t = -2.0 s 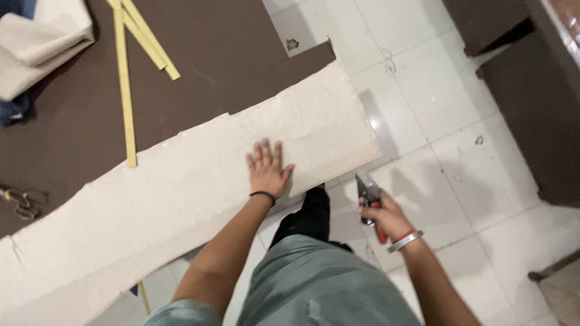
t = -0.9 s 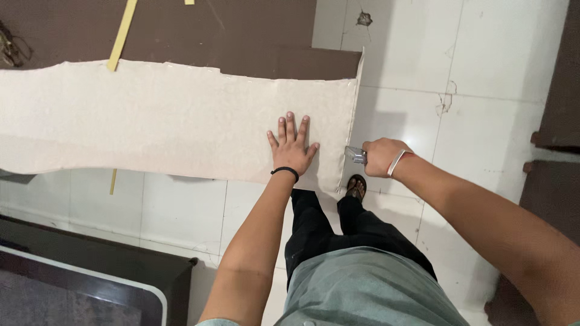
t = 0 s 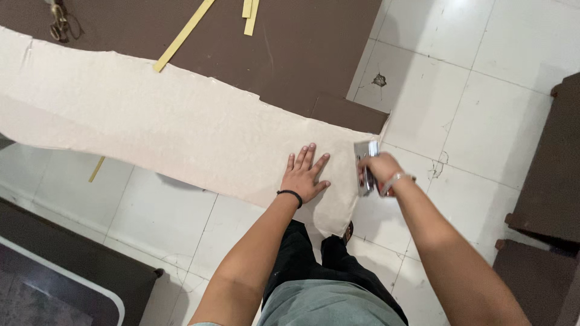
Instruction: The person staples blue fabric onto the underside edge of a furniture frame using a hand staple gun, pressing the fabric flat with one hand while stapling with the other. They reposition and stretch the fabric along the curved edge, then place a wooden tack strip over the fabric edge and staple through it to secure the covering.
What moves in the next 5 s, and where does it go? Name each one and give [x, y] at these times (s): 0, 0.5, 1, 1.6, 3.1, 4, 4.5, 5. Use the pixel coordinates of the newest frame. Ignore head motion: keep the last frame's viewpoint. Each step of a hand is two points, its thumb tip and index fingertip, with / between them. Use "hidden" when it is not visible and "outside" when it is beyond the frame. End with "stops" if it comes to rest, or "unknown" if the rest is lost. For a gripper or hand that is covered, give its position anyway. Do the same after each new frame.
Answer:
metal staple gun with red handle: [366, 165] [372, 154] [355, 153] [354, 163] [199, 106] [220, 102] [258, 116] [323, 157]
left hand: [329, 184]/[327, 153] [329, 182]/[334, 152] [331, 157]/[331, 125] [281, 164]/[277, 137] [64, 134]/[30, 141] [180, 112]/[170, 91] [156, 80]/[133, 63] [214, 103]/[193, 81]
right hand: [357, 165]/[356, 168] [366, 155]/[367, 163] [349, 153]/[350, 160] [351, 162]/[345, 162] [191, 107]/[199, 112] [210, 106]/[221, 105] [245, 111]/[261, 115] [317, 147]/[319, 153]

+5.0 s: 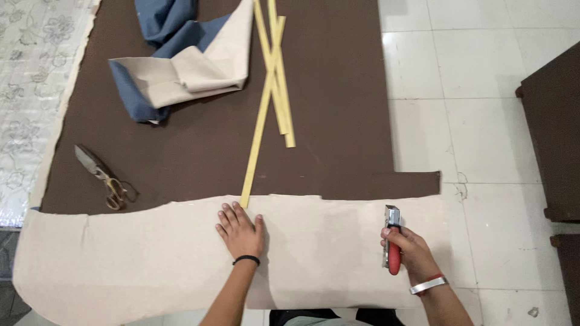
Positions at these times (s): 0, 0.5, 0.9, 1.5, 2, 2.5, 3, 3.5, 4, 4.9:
metal staple gun with red handle: [391, 237] [474, 224] [461, 206] [438, 160] [441, 87] [387, 32] outside outside outside outside
blue fabric piece with cream backing: [181, 76] [181, 76] [181, 76] [181, 76] [181, 76] [172, 67] outside outside outside outside
left hand: [260, 216]/[234, 202] [363, 229]/[333, 213] [424, 221]/[396, 200] [365, 232]/[338, 238] [353, 152]/[325, 162] [212, 86]/[198, 116] outside outside outside outside
right hand: [385, 230]/[383, 233] [470, 220]/[460, 220] [455, 204]/[449, 208] [438, 164]/[434, 169] [438, 87]/[434, 95] [386, 32]/[387, 44] outside outside outside outside

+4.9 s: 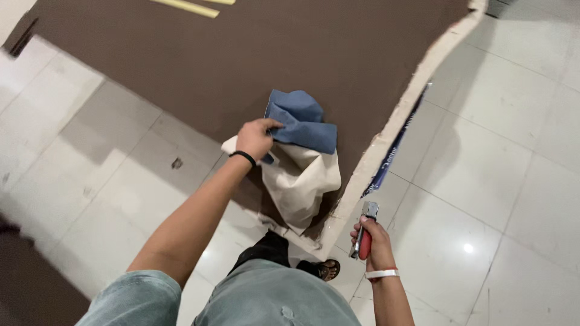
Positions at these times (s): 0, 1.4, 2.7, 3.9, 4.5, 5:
metal staple gun with red handle: [364, 230] [311, 171] [280, 62] hidden hidden [267, 49]
blue fabric piece with cream backing: [297, 158] [286, 63] outside stops
long blue fabric piece with cream backing: outside outside outside [287, 150] [275, 146] [313, 116]
left hand: [267, 137]/[281, 124] [213, 85]/[213, 85] outside [243, 166]/[259, 144] [259, 76]/[246, 54] outside
right hand: [366, 220]/[361, 223] [308, 177]/[308, 183] [270, 91]/[295, 80] [336, 258]/[347, 263] [340, 184]/[352, 192] [372, 303]/[378, 303]

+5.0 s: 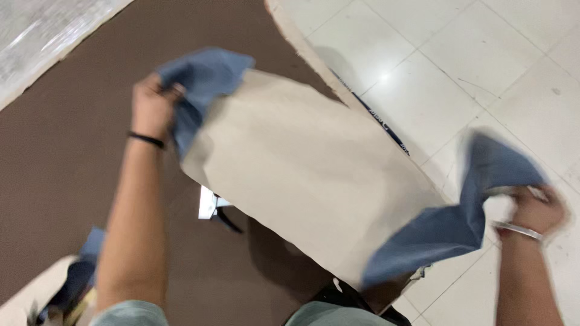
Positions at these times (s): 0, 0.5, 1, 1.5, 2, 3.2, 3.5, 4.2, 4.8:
long blue fabric piece with cream backing: [322, 177] [289, 129] [307, 134] [322, 149] [338, 163] [448, 51] [553, 132] [553, 153] [330, 86]
right hand: [512, 186]/[510, 180] [500, 300]/[496, 292] [480, 303]/[493, 288] [465, 277]/[467, 263] [422, 235]/[413, 227] [436, 208]/[418, 226] [385, 242]/[362, 244] outside/[346, 2] unknown

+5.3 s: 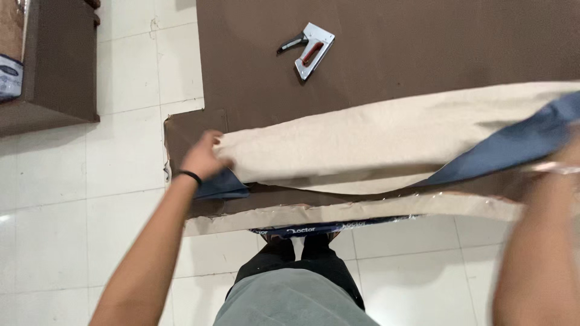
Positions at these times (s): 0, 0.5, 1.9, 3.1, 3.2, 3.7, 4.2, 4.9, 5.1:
metal staple gun with red handle: [311, 50] [311, 50] [311, 50] [311, 50] [311, 50] [300, 46] [298, 99] [264, 167] [223, 225]
long blue fabric piece with cream backing: [381, 145] [375, 142] [325, 155] [350, 213] [362, 208] [366, 216] [382, 198] [299, 239] [304, 229]
left hand: [236, 157]/[222, 131] [178, 165]/[174, 154] [243, 233]/[249, 208] [186, 218]/[187, 215] [187, 213]/[189, 210] [190, 226]/[189, 224] [188, 226]/[188, 222] [207, 246]/[199, 239] [205, 241]/[197, 236]
right hand: [558, 120]/[566, 115] [322, 173]/[325, 143] [289, 211]/[282, 204] [280, 220]/[289, 217] [281, 210]/[289, 206] [284, 80]/[303, 52] [289, 117]/[325, 100] [263, 171]/[295, 158] [234, 244]/[243, 223]

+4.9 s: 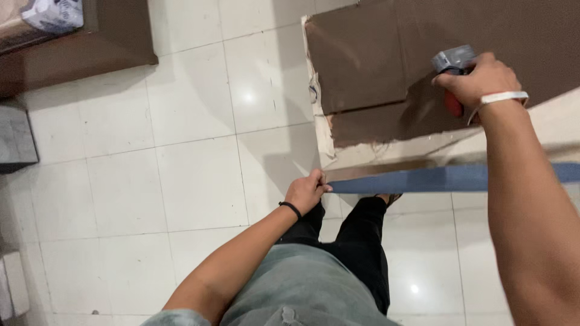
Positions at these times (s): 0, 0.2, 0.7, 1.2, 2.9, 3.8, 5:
metal staple gun with red handle: [455, 69] [408, 153] [343, 195] [338, 190] outside outside outside
long blue fabric piece with cream backing: [471, 172] [482, 159] [482, 156] [478, 158] outside outside outside
left hand: [330, 186]/[319, 179] [329, 181]/[317, 175] [328, 170]/[318, 161] [328, 173]/[320, 164] outside outside outside
right hand: [433, 82]/[476, 62] [398, 177]/[408, 151] [333, 200]/[347, 188] [335, 195]/[345, 189] outside outside outside

